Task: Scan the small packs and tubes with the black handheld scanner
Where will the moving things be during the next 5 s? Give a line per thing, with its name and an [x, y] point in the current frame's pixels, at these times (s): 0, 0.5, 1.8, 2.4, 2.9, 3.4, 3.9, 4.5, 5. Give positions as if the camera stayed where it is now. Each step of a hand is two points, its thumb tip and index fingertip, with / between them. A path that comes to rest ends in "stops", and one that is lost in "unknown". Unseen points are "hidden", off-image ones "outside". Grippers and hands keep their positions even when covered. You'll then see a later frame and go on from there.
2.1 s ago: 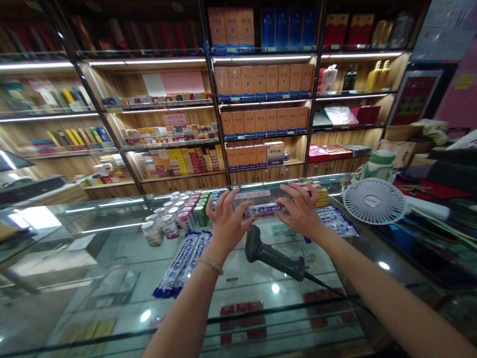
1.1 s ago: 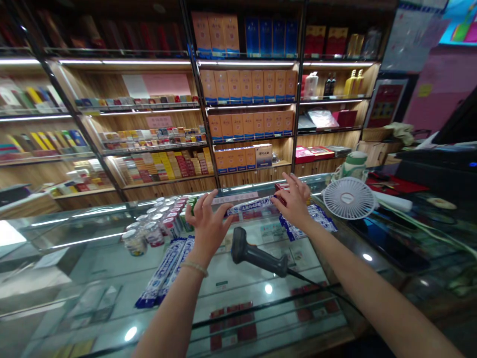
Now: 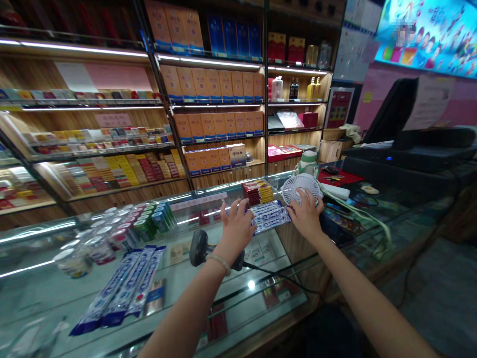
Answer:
left hand: [254, 224]/[253, 219] [254, 232]/[256, 228] [257, 234]/[257, 226] [265, 233]/[262, 212] [256, 225]/[251, 206] [220, 228]/[216, 209] [159, 246]/[155, 228] [102, 285]/[97, 266] [128, 315]/[111, 304]
right hand: [289, 207]/[291, 207] [291, 214]/[292, 216] [292, 215]/[293, 215] [283, 214]/[286, 196] [277, 211]/[278, 194] [244, 213]/[243, 194] [197, 228]/[193, 209] [148, 256]/[139, 238] [151, 270]/[133, 270]

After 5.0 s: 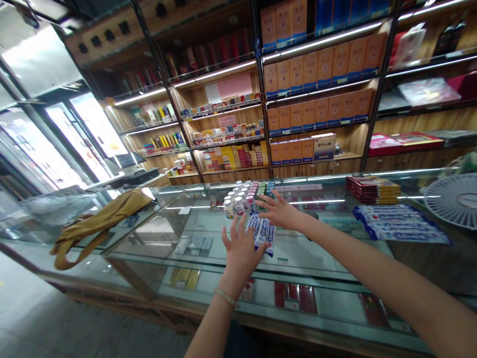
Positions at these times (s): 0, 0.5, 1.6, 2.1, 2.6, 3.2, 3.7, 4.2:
blue and white long snack pack: [268, 236] [266, 235] [269, 229] [278, 213] [304, 192] [314, 188] [316, 192] [316, 193]
left hand: [266, 242]/[256, 231] [267, 244]/[257, 240] [267, 238]/[261, 235] [271, 222]/[267, 219] [295, 198]/[291, 193] [303, 190]/[302, 184] [304, 195]/[301, 191] [305, 195]/[303, 193]
right hand: [270, 222]/[261, 217] [268, 221]/[264, 222] [278, 219]/[268, 216] [291, 209]/[288, 205] [320, 193]/[319, 187] [330, 188]/[331, 184] [328, 198]/[329, 186] [331, 192]/[332, 191]

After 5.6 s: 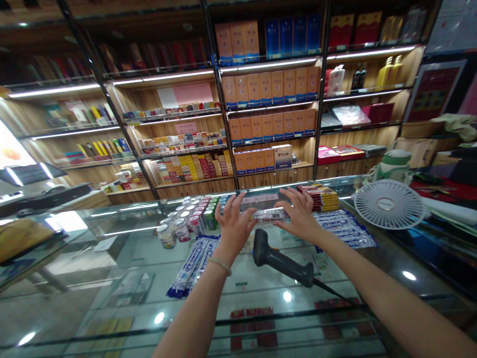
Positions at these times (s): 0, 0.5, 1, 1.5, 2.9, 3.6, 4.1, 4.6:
blue and white long snack pack: [268, 214] [267, 214] [262, 213] [262, 212] [257, 206] stops
black handheld barcode scanner: [280, 262] [280, 262] [280, 262] [280, 262] [296, 244] [279, 247] [273, 256] [271, 258]
left hand: [256, 219]/[255, 213] [256, 219]/[254, 213] [249, 218]/[249, 211] [247, 219]/[248, 211] stops
right hand: [273, 220]/[275, 209] [275, 219]/[276, 210] [273, 221]/[270, 205] [267, 268]/[272, 242] [288, 257]/[287, 243] [280, 254]/[280, 242] [273, 263]/[274, 250] [264, 273]/[269, 248]

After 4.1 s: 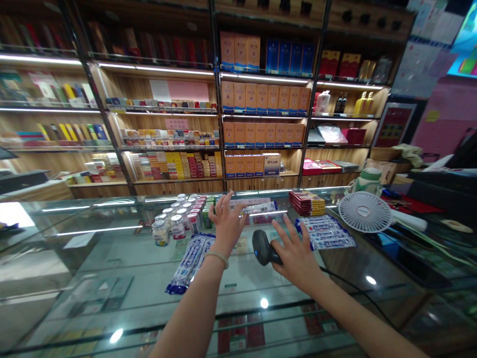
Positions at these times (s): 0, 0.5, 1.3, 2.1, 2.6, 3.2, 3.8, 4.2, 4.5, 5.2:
blue and white long snack pack: [259, 208] [260, 209] [262, 210] [269, 214] [270, 212] [269, 211] [269, 208] [272, 206] [293, 202] [333, 217]
black handheld barcode scanner: [271, 254] [271, 255] [281, 260] stops
left hand: [245, 216]/[246, 208] [246, 217]/[247, 209] [248, 216]/[249, 210] [257, 219]/[256, 217] [261, 220]/[258, 212] [254, 216]/[254, 205] [251, 214]/[249, 207] [252, 211]/[250, 206] [271, 210]/[271, 203] [311, 224]/[311, 218]
right hand: [271, 260]/[273, 248] [265, 269]/[268, 246] [275, 219]/[273, 209] [281, 214]/[279, 212] [284, 208]/[281, 211] [285, 209]/[283, 213] [289, 206]/[289, 207] [291, 203]/[291, 204] [313, 199]/[311, 199] [351, 215]/[349, 216]

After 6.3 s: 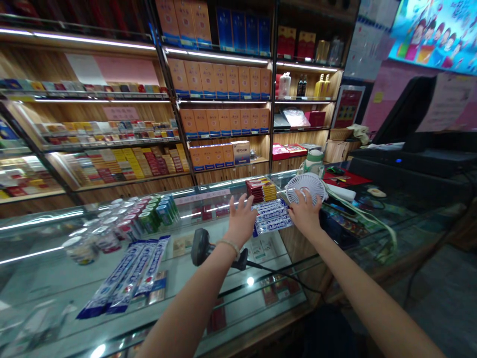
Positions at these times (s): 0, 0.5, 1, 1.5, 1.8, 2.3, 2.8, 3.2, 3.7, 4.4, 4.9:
blue and white long snack pack: [153, 266] [153, 266] [153, 266] [153, 266] [153, 266] [153, 266] [153, 275] [161, 271] [164, 266] [180, 235] [205, 218]
left hand: [250, 218]/[258, 216] [261, 218]/[258, 199] [233, 218]/[230, 202] [179, 233]/[175, 216] [146, 246]/[144, 230] [137, 272]/[131, 257] [150, 295]/[141, 285] [152, 293]/[144, 284] [150, 291]/[146, 288] [155, 251]/[154, 253] [184, 226]/[184, 228]
right hand: [290, 208]/[290, 209] [283, 209]/[284, 192] [257, 211]/[257, 193] [216, 217]/[214, 200] [176, 230]/[174, 212] [158, 245]/[150, 230] [167, 257]/[155, 258] [179, 255]/[172, 252] [182, 252]/[174, 251] [202, 221]/[203, 220] [225, 209]/[226, 211]

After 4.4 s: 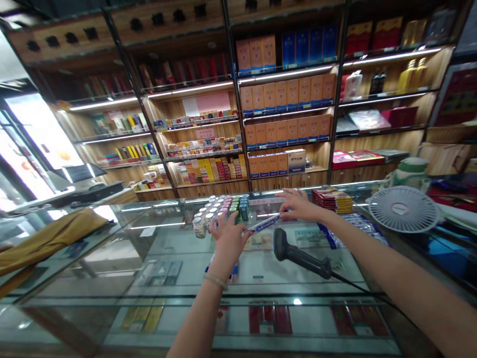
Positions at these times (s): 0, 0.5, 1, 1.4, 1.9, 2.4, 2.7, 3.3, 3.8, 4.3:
blue and white long snack pack: [265, 224] [283, 214] stops
left hand: [249, 232]/[248, 234] [266, 217]/[266, 219] [264, 211]/[265, 208] [274, 217]/[273, 208] [272, 216]/[271, 209] [272, 213]/[272, 213] [272, 213]/[271, 214] [276, 217]/[275, 209] stops
right hand: [280, 216]/[280, 216] [300, 208]/[300, 211] [298, 202]/[296, 205] [298, 205]/[296, 209] [294, 212]/[293, 205] [297, 209]/[295, 210] [296, 211]/[295, 212] [295, 210]/[294, 212] [294, 213]/[293, 205] [293, 217]/[291, 202]

